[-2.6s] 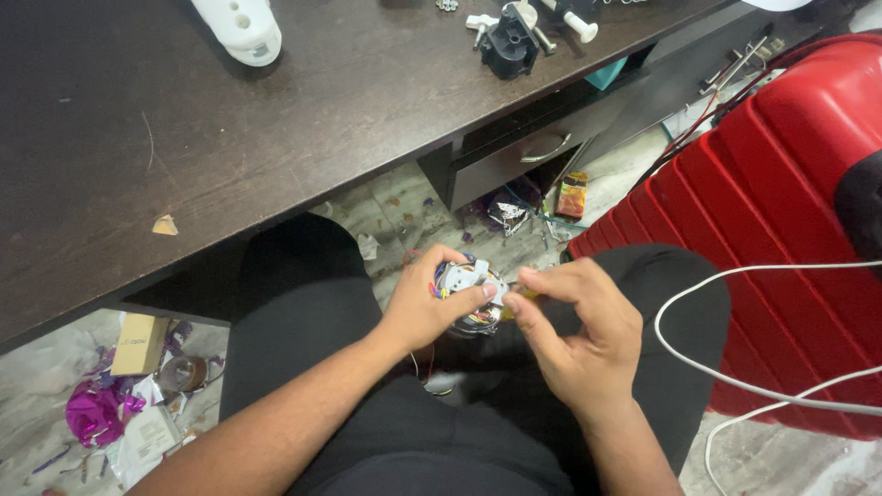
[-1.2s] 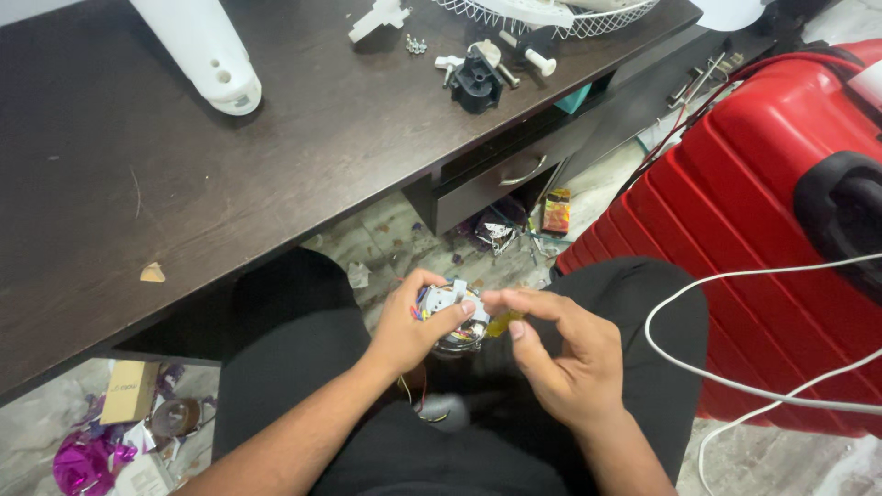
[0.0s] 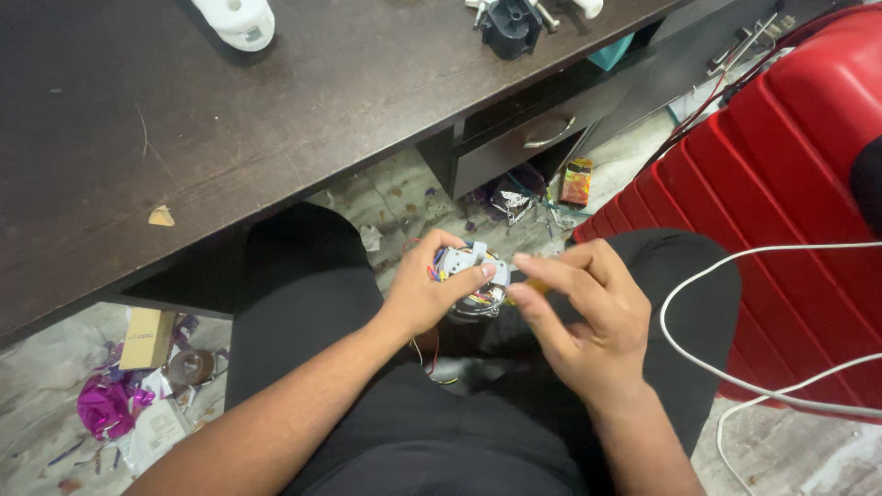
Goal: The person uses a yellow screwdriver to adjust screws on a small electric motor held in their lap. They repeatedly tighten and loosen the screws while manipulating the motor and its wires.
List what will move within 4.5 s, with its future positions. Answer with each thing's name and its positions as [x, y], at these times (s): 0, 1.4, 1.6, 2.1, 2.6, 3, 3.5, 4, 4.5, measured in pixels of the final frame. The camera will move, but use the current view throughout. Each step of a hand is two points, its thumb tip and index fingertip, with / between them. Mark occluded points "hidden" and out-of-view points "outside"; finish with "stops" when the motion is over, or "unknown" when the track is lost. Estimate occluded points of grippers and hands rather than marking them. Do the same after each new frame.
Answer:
small gray electric motor with wires: [471, 280] [472, 277] [470, 278] [472, 279] [472, 282] [478, 283] [469, 275] [496, 287] [497, 296]
yellow screwdriver: [528, 288] [527, 280] [521, 282] [517, 288] [530, 283] [515, 286] [551, 307] [529, 339] [527, 342]
left hand: [488, 275]/[464, 256] [489, 275]/[463, 255] [487, 271]/[461, 254] [488, 275]/[462, 256] [493, 280]/[465, 258] [487, 285]/[466, 253] [493, 288]/[468, 253] [516, 300]/[492, 270] [520, 317]/[489, 266]
right hand: [515, 289]/[526, 252] [514, 281]/[531, 250] [531, 281]/[533, 247] [521, 288]/[527, 258] [510, 286]/[542, 264] [511, 300]/[509, 259] [541, 315]/[562, 288] [541, 361]/[543, 336] [540, 364]/[547, 348]

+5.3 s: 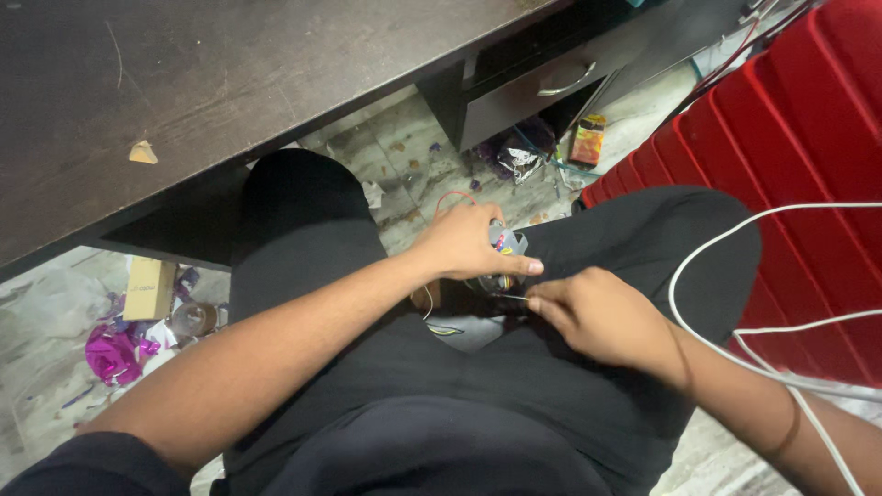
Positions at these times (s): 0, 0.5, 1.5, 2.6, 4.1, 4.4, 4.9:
small gray electric motor with wires: [500, 258] [501, 253] [499, 256] [503, 262] [421, 200] [418, 196] [406, 166]
yellow screwdriver: [524, 299] [551, 298] [555, 296] [530, 308] [648, 171] [593, 160] [630, 166]
left hand: [535, 275]/[494, 230] [536, 267]/[491, 233] [533, 269]/[487, 237] [539, 278]/[494, 233] [405, 159]/[426, 173] [402, 155]/[422, 172] [368, 152]/[396, 150]
right hand: [533, 306]/[530, 302] [552, 311]/[550, 296] [548, 301]/[553, 287] [537, 322]/[539, 305] [644, 150]/[619, 146] [585, 162]/[562, 159] [639, 143]/[618, 123]

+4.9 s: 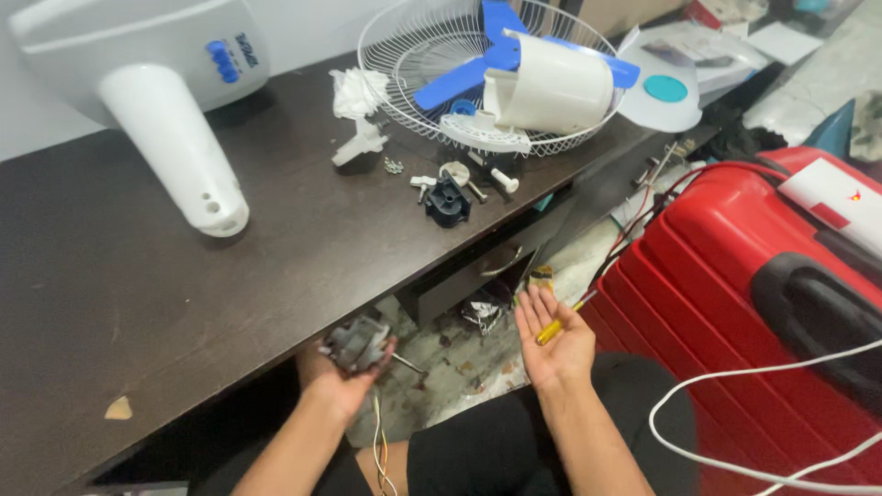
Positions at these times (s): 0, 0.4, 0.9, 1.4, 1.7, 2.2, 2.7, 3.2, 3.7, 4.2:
small gray electric motor with wires: [357, 346] [347, 366] [368, 370] [375, 369] [394, 385] [433, 408] [437, 412] [440, 416] [438, 413] [447, 413]
yellow screwdriver: [560, 322] [545, 320] [521, 317] [453, 308] [445, 340] [499, 430] [500, 429] [495, 432] [488, 430] [486, 444]
left hand: [319, 340]/[347, 331] [295, 343]/[346, 332] [321, 351]/[369, 342] [336, 350]/[373, 344] [387, 362]/[402, 358] [445, 405]/[434, 385] [451, 409]/[439, 388] [454, 417]/[440, 393] [454, 418]/[442, 392] [464, 430]/[439, 392]
right hand: [562, 303]/[541, 285] [545, 305]/[521, 289] [521, 335]/[516, 321] [452, 320]/[463, 300] [435, 344]/[451, 326] [503, 433]/[524, 391] [500, 433]/[513, 396] [499, 435]/[502, 400] [493, 437]/[494, 403] [501, 466]/[499, 443]

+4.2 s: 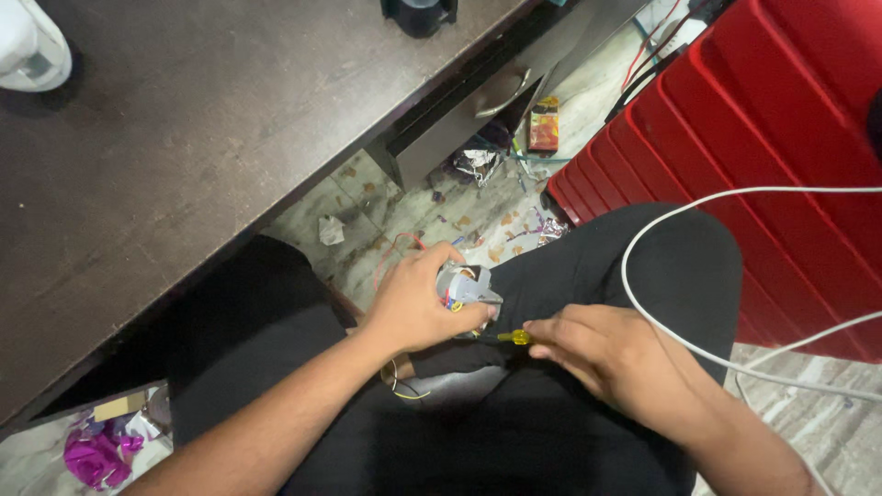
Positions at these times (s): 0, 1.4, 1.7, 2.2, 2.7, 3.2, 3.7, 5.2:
yellow screwdriver: [518, 336] [505, 345] [525, 340] [529, 337] [508, 341] [536, 342] [533, 339] [500, 338]
right hand: [537, 361]/[535, 335] [510, 355]/[519, 348] [524, 355]/[530, 329] [522, 347]/[530, 320] [519, 345]/[528, 344] [526, 354]/[537, 341] [529, 351]/[542, 335] [509, 340]/[513, 341]

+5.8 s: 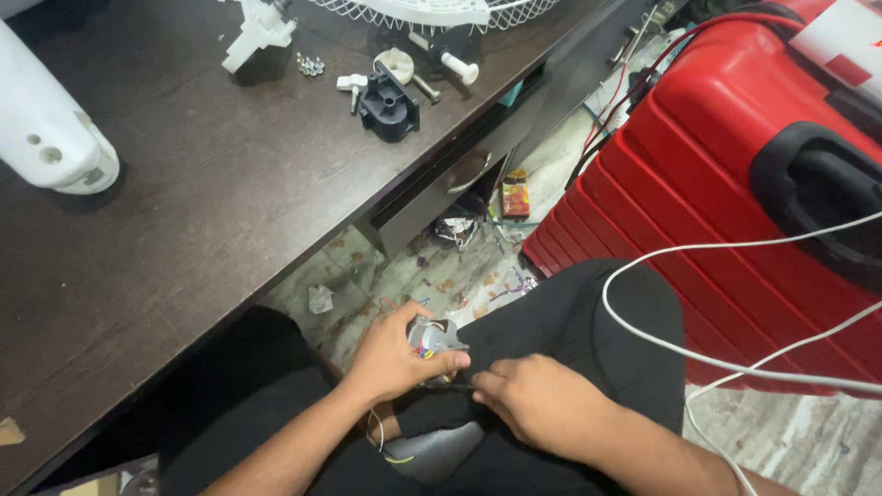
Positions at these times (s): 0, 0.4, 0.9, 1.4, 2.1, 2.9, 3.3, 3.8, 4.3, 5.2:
small gray electric motor with wires: [436, 349] [432, 348] [436, 355] [449, 363] [449, 364] [466, 372] [467, 370] [466, 371] [468, 372] [445, 360]
yellow screwdriver: [469, 390] [467, 387] [550, 343] [539, 363] [528, 368] [533, 364] [515, 368] [505, 373] [487, 362] [523, 368]
left hand: [465, 364]/[429, 329] [462, 354]/[428, 329] [449, 356]/[443, 328] [463, 382]/[463, 339] [469, 389]/[458, 339] [489, 407]/[466, 343] [489, 405]/[465, 341] [489, 404]/[464, 340] [491, 404]/[465, 340] [460, 389]/[456, 338]
right hand: [479, 402]/[482, 391] [472, 387]/[473, 387] [544, 349]/[546, 336] [530, 373]/[536, 354] [519, 380]/[527, 365] [521, 360]/[532, 348] [502, 377]/[510, 360] [501, 386]/[501, 362] [498, 385]/[494, 361] [516, 378]/[520, 357]

